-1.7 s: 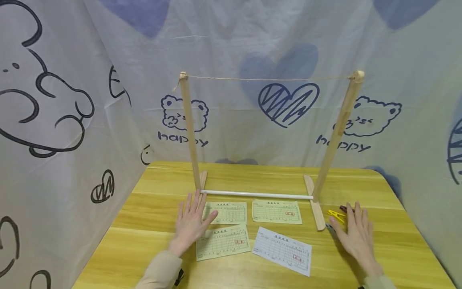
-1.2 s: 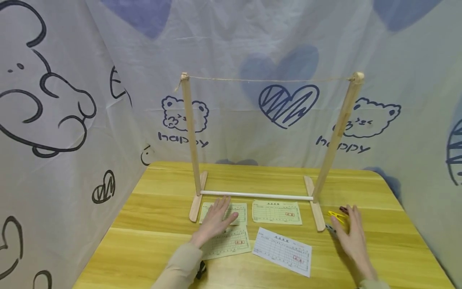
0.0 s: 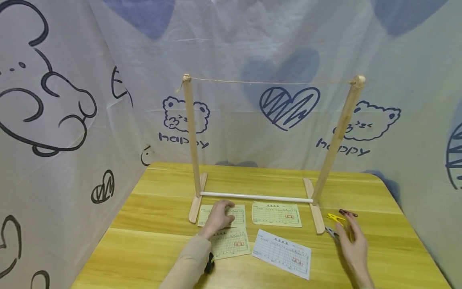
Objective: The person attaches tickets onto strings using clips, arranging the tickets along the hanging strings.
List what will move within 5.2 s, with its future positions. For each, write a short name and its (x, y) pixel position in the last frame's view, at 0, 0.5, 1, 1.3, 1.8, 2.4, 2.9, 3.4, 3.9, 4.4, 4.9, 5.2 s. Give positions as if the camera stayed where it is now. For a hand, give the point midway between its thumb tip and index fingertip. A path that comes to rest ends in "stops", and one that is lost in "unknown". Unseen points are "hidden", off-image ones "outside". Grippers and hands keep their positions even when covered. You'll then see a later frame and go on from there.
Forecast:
pale yellow paper ticket: (222, 216) (222, 215) (222, 217) (222, 216) (222, 216) (222, 217) (221, 215) (222, 213) (222, 211) (225, 205) (225, 199) (224, 196)
gray clip: (331, 233) (331, 233) (331, 233) (331, 232) (332, 233) (333, 233) (333, 233) (333, 232) (336, 231) (337, 229) (339, 222) (338, 218)
left hand: (233, 207) (233, 207) (233, 207) (233, 206) (233, 207) (233, 206) (231, 200) (230, 198) (228, 195) (225, 189) (221, 182) (219, 179)
right hand: (334, 214) (335, 221) (333, 225) (333, 225) (332, 227) (330, 228) (329, 230) (332, 229) (334, 228) (336, 227) (337, 221) (336, 214)

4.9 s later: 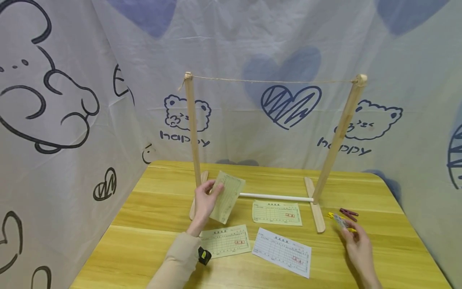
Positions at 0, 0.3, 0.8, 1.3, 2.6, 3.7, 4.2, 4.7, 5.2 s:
pale yellow paper ticket: (226, 197) (225, 194) (220, 187) (218, 180) (212, 156) (213, 141) (213, 135) (214, 130) (213, 127)
gray clip: (339, 221) (338, 217) (337, 209) (331, 191) (305, 128) (290, 99) (278, 92) (268, 85) (254, 80)
left hand: (222, 180) (220, 177) (213, 171) (208, 165) (201, 144) (202, 128) (201, 121) (202, 117) (201, 113)
right hand: (337, 220) (337, 213) (339, 200) (329, 184) (306, 124) (289, 95) (278, 89) (268, 82) (253, 76)

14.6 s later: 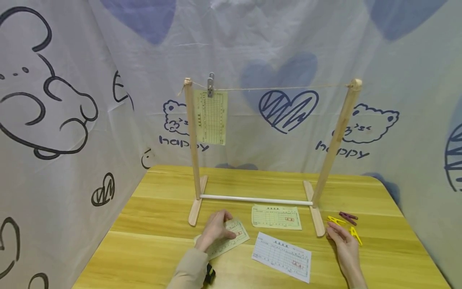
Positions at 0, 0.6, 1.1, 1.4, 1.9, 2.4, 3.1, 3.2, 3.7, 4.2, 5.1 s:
left hand: (232, 223) (228, 217) stops
right hand: (319, 219) (320, 219) (333, 220) (334, 223) (330, 224) (331, 224) (328, 228) (328, 228) (329, 227) (332, 223) (333, 210)

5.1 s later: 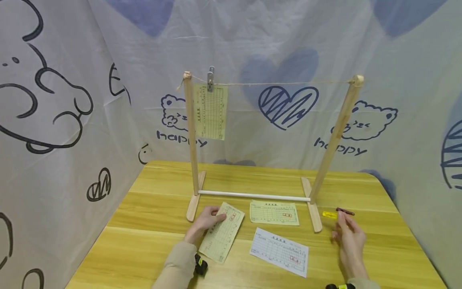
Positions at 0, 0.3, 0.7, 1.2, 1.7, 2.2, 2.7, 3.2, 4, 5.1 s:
pale yellow ticket with red stamp: (222, 232) (224, 228) (229, 216) (233, 202) (236, 193) (239, 187) (241, 182) (241, 171) (245, 155) (247, 141)
yellow clip: (330, 215) (330, 212) (329, 209) (327, 200) (323, 192) (317, 179) (311, 161) (301, 141) (290, 120) (281, 95)
left hand: (225, 211) (225, 206) (228, 198) (226, 191) (229, 179) (230, 170) (231, 162) (231, 151) (234, 138) (235, 123)
right hand: (331, 207) (331, 203) (331, 200) (327, 194) (323, 187) (318, 173) (310, 156) (300, 136) (289, 117) (278, 92)

